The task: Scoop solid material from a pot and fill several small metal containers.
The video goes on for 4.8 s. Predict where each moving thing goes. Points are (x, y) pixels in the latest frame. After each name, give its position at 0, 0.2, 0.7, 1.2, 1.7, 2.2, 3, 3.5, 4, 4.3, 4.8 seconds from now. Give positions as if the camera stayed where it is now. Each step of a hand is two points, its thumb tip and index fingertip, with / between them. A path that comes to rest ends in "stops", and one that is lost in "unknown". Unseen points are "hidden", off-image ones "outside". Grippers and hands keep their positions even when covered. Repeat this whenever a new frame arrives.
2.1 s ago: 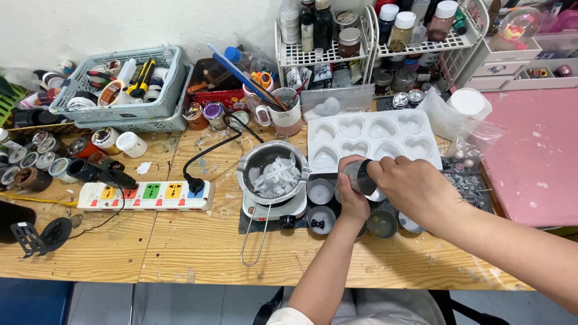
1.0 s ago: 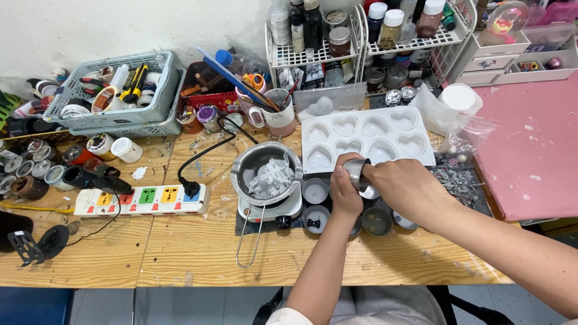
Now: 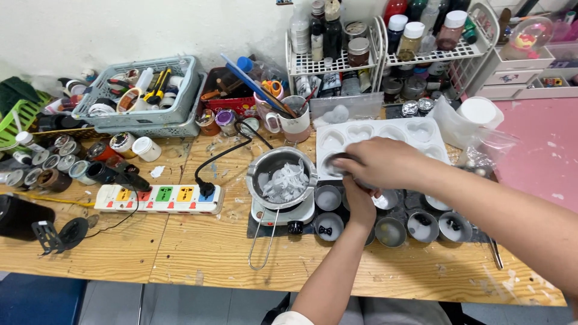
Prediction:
small metal cup: (364, 182) (363, 182) (361, 179) (359, 176) (365, 180) (366, 182) (376, 184) (374, 183) (367, 174) (363, 183) (362, 181)
metal spoon: (352, 158) (311, 155) (310, 159) (370, 169) (371, 177) (372, 179) (379, 182) (376, 187) (384, 170) (344, 155) (320, 150)
left hand: (346, 171)/(367, 174) (349, 170)/(355, 160) (350, 170)/(356, 160) (336, 165)/(363, 162) (342, 175)/(361, 166) (344, 177)/(361, 170) (361, 166)/(384, 171) (359, 167)/(381, 171) (344, 168)/(364, 160) (347, 168)/(362, 166) (351, 165)/(355, 152)
right hand: (336, 164)/(351, 168) (295, 168)/(320, 155) (298, 167)/(311, 152) (387, 179)/(376, 163) (400, 187)/(398, 179) (395, 190)/(392, 183) (403, 193)/(399, 185) (397, 196)/(395, 190) (377, 179)/(387, 176) (335, 165)/(349, 165) (309, 163)/(329, 143)

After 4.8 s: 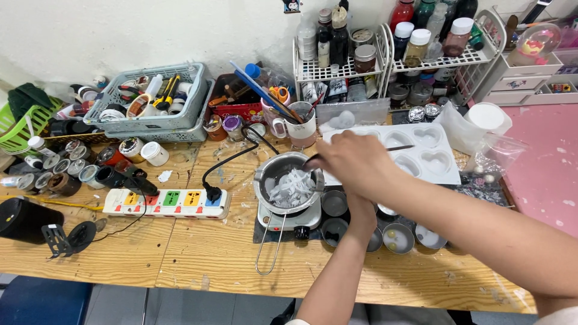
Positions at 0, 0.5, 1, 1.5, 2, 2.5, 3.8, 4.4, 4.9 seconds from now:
metal spoon: (322, 157) (373, 182) (366, 188) (372, 193) (376, 193) (375, 195) (311, 161) (384, 179) (376, 184)
left hand: (353, 171)/(357, 158) (340, 180)/(359, 171) (345, 186)/(363, 178) (358, 179)/(376, 180) (356, 179)/(379, 180) (356, 182)/(375, 180) (363, 175)/(364, 168) (350, 174)/(376, 171) (349, 182)/(368, 173)
right hand: (311, 169)/(331, 150) (383, 189)/(392, 180) (394, 198)/(389, 186) (400, 201)/(395, 192) (400, 207)/(396, 197) (398, 207)/(395, 198) (297, 180)/(322, 161) (395, 185)/(401, 175) (404, 198)/(399, 186)

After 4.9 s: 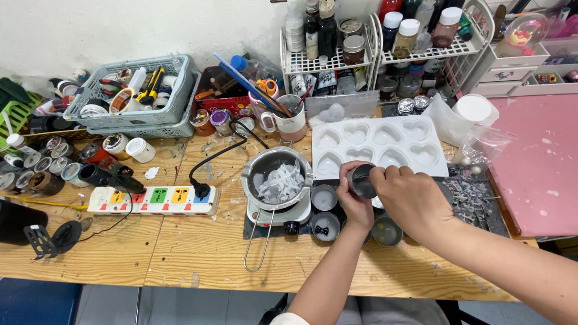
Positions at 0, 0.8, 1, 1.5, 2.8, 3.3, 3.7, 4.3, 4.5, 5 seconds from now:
small metal cup: (362, 181) (372, 188) (371, 187) (368, 182) hidden (358, 178) (376, 178) (372, 191) stops
metal spoon: (368, 177) (376, 184) (374, 184) (370, 187) (298, 157) (351, 153) (392, 171) (381, 188) stops
left hand: (342, 176)/(360, 166) (358, 174)/(377, 177) (357, 174)/(377, 176) (351, 172)/(370, 172) (362, 174)/(361, 163) (334, 170)/(355, 162) (348, 168)/(375, 165) (357, 169)/(378, 184) stops
right hand: (396, 190)/(391, 179) (398, 192)/(397, 186) (397, 195)/(395, 190) (390, 196)/(387, 190) (286, 177)/(317, 160) (366, 164)/(355, 149) (413, 184)/(397, 166) (407, 199)/(405, 192) (402, 203)/(400, 196) (395, 203)/(391, 197)

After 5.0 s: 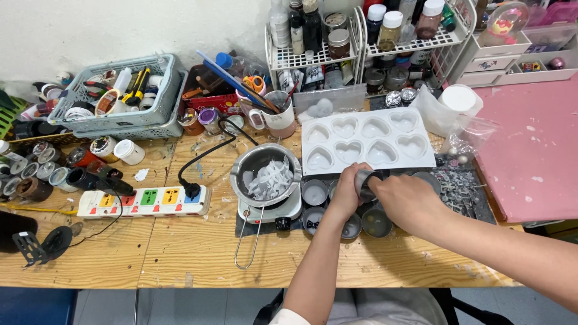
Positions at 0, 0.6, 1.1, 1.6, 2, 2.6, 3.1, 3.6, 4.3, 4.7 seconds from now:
small metal cup: (365, 184) (362, 184) (363, 181) (360, 179) (357, 176) (353, 173) (354, 178) (360, 184) (370, 189) (366, 189)
metal spoon: (370, 183) (366, 186) (380, 181) (316, 158) (281, 153) (362, 170) (361, 176) (364, 179) (381, 189) (371, 189)
left hand: (352, 165)/(371, 176) (350, 167)/(370, 175) (344, 165)/(368, 173) (351, 164)/(352, 156) (336, 164)/(346, 155) (330, 162)/(357, 159) (332, 169)/(355, 164) (345, 164)/(368, 172) (358, 169)/(372, 181) (355, 168)/(374, 184)
right hand: (387, 195)/(383, 189) (372, 197)/(377, 194) (365, 185)/(375, 198) (304, 168)/(318, 165) (273, 165)/(289, 151) (386, 182)/(379, 171) (385, 187)/(382, 180) (388, 190)/(382, 183) (380, 198)/(385, 198) (377, 200)/(382, 198)

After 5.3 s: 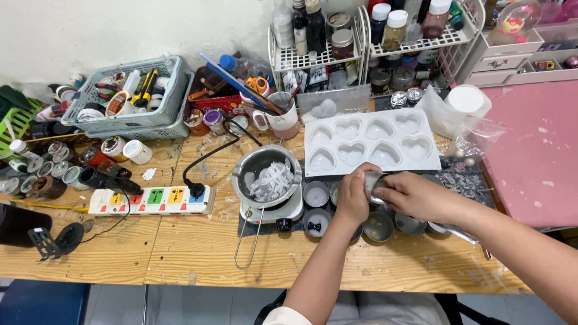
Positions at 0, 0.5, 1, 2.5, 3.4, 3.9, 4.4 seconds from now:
small metal cup: (375, 187) hidden hidden (369, 191) (367, 193) (370, 190) (354, 179)
metal spoon: (388, 188) (331, 159) (293, 152) (375, 188) (370, 195) (387, 195) (350, 158)
left hand: (360, 171)/(379, 176) (349, 164)/(359, 168) (347, 164)/(356, 168) (356, 169)/(377, 185) (355, 172)/(375, 180) (356, 172)/(376, 182) (335, 170)/(350, 170)
right hand: (377, 193)/(387, 204) (323, 167)/(329, 172) (283, 163)/(298, 146) (394, 204)/(390, 196) (386, 207)/(382, 204) (371, 197)/(383, 212) (342, 166)/(341, 179)

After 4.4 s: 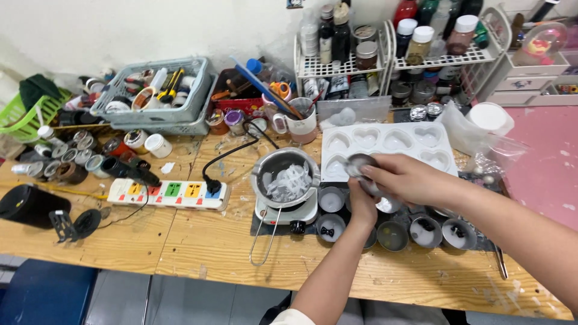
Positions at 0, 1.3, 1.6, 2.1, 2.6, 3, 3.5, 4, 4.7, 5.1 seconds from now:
small metal cup: (369, 187) (374, 185) (380, 185) (375, 185) (373, 183) (369, 182) (375, 191) (379, 189) (378, 192) (379, 195)
metal spoon: (373, 163) (411, 175) (400, 181) (398, 183) (390, 188) (384, 194) (397, 196) (399, 196) (385, 196) (386, 193)
left hand: (351, 176)/(367, 177) (353, 168)/(382, 173) (357, 171)/(381, 172) (354, 174)/(376, 168) (353, 177)/(374, 168) (350, 178)/(370, 167) (351, 171)/(384, 178) (364, 174)/(382, 179) (360, 173)/(384, 182) (364, 172)/(387, 185)
right hand: (365, 170)/(362, 183) (418, 182)/(425, 170) (413, 190)/(421, 188) (396, 189)/(400, 192) (394, 199)/(398, 198) (386, 204)/(391, 201) (407, 203)/(403, 192) (408, 204)/(405, 189) (406, 210)/(408, 211) (404, 212)/(402, 205)

